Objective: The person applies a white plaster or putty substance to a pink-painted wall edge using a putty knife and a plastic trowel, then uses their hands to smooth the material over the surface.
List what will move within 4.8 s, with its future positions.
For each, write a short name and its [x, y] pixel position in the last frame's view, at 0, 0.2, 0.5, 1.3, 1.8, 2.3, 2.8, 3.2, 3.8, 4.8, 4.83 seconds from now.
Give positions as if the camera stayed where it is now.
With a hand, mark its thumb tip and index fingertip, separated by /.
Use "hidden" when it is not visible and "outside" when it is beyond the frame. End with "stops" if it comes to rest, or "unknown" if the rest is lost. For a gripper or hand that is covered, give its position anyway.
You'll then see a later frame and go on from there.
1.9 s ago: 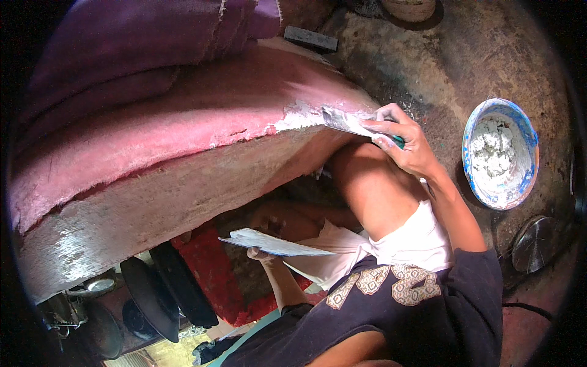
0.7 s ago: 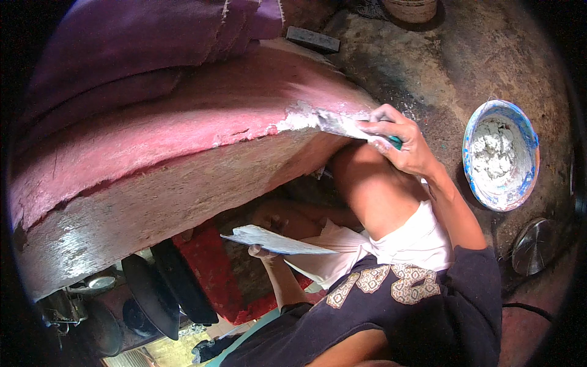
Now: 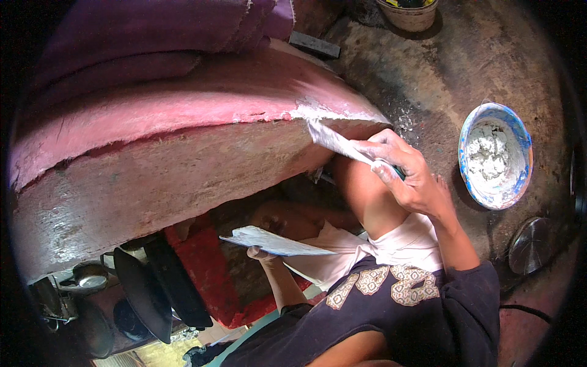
putty knife with green handle: [353, 151] [368, 135] [357, 129] [358, 129] [364, 126] [353, 129] [344, 134] [353, 166] [364, 159] [495, 167] [494, 165]
plaster-covered blue plastic trowel board: [273, 242] [274, 242] [273, 242] [273, 243] [274, 244] [273, 244] [274, 244] [274, 242] [275, 241] [274, 218] [274, 218]
left hand: [255, 250]/[255, 223] [253, 252]/[255, 224] [251, 254]/[255, 225] [253, 252]/[257, 224] [253, 253]/[257, 224] [254, 252]/[257, 223] [255, 251]/[257, 222] [256, 251]/[258, 223] [255, 248]/[257, 219] [254, 229]/[257, 208] [254, 229]/[257, 208]
right hand: [376, 167]/[357, 147] [382, 154]/[367, 134] [376, 146]/[363, 126] [375, 143]/[364, 121] [373, 140]/[365, 118] [370, 146]/[356, 120] [363, 149]/[347, 125] [370, 183]/[357, 153] [393, 160]/[370, 141] [494, 174]/[500, 159] [495, 177]/[500, 163]

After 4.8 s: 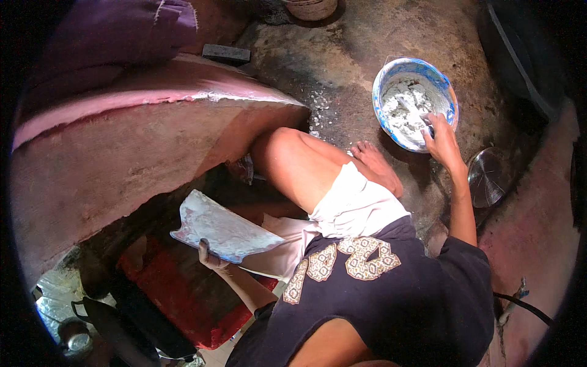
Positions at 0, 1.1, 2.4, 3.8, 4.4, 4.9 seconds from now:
putty knife with green handle: [420, 118] [419, 132] stops
plaster-covered blue plastic trowel board: [222, 230] [225, 245] stops
left hand: [204, 244]/[204, 225] [205, 255]/[207, 243] [207, 257]/[207, 239] [204, 261]/[205, 240] [204, 255]/[206, 245] [202, 257]/[206, 248]
right hand: [427, 132]/[428, 118] [232, 145]/[226, 99] [232, 178]/[226, 108] unknown

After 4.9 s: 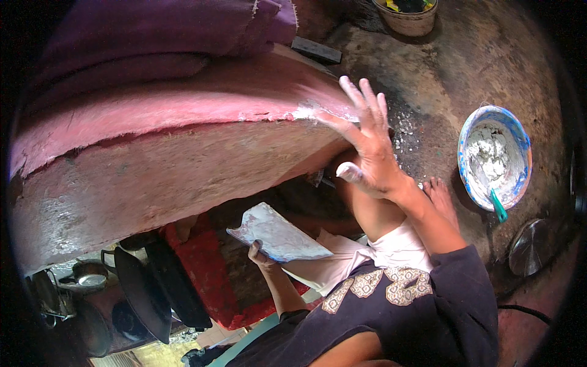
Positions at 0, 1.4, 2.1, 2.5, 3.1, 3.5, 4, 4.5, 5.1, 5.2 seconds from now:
right hand: [337, 179]/[325, 112] [337, 161]/[332, 108] [338, 169]/[363, 113] [324, 178]/[354, 118] unknown

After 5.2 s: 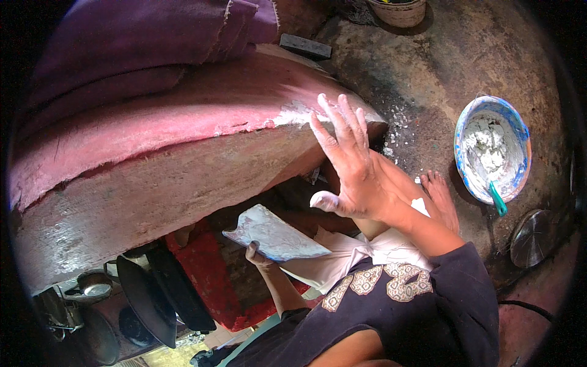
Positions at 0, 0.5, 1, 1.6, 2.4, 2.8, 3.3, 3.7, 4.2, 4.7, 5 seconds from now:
plaster-covered blue plastic trowel board: [271, 236] [271, 236] [264, 231] [276, 219] [273, 222] [271, 239] [270, 236] [269, 229] [271, 231] stops
left hand: [249, 244]/[253, 226] [245, 244]/[249, 223] [243, 239]/[244, 216] [249, 231]/[253, 209] [246, 236]/[248, 213] [241, 244]/[245, 227] [241, 244]/[242, 223] [240, 240]/[244, 218] stops
right hand: [306, 206]/[313, 115] [291, 203]/[314, 119] [304, 189]/[309, 129] [418, 144]/[431, 123] [424, 124]/[425, 118] [405, 128]/[400, 117] [404, 113]/[404, 110] [329, 116]/[326, 106] [314, 119]/[314, 110] [313, 140]/[309, 120] [329, 126]/[322, 104]

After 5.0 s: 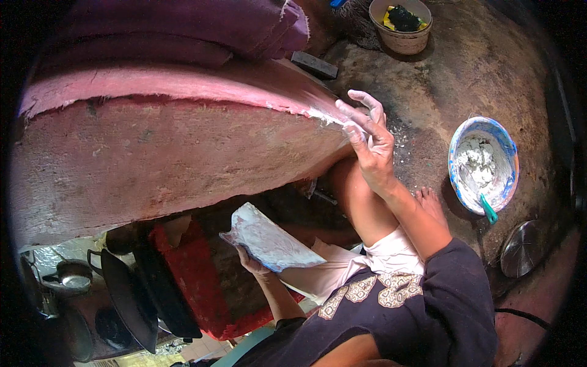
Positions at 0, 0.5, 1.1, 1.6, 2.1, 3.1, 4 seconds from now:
right hand: [341, 131]/[336, 110] [322, 128]/[322, 116] [326, 133]/[320, 120] [337, 155]/[323, 123] [364, 123]/[324, 110] [365, 129]/[326, 108] [366, 137]/[315, 110]

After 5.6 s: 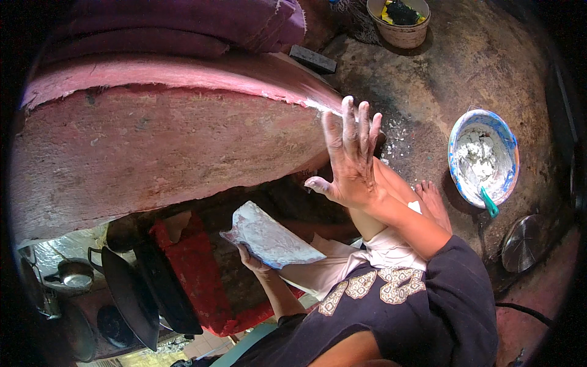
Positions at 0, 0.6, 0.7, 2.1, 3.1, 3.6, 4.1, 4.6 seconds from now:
right hand: [301, 183]/[327, 112] [360, 142]/[345, 100] [365, 128]/[358, 95] [322, 122]/[321, 113] [323, 131]/[316, 110] [322, 129]/[317, 108] [312, 118]/[308, 102] [425, 56]/[415, 46]

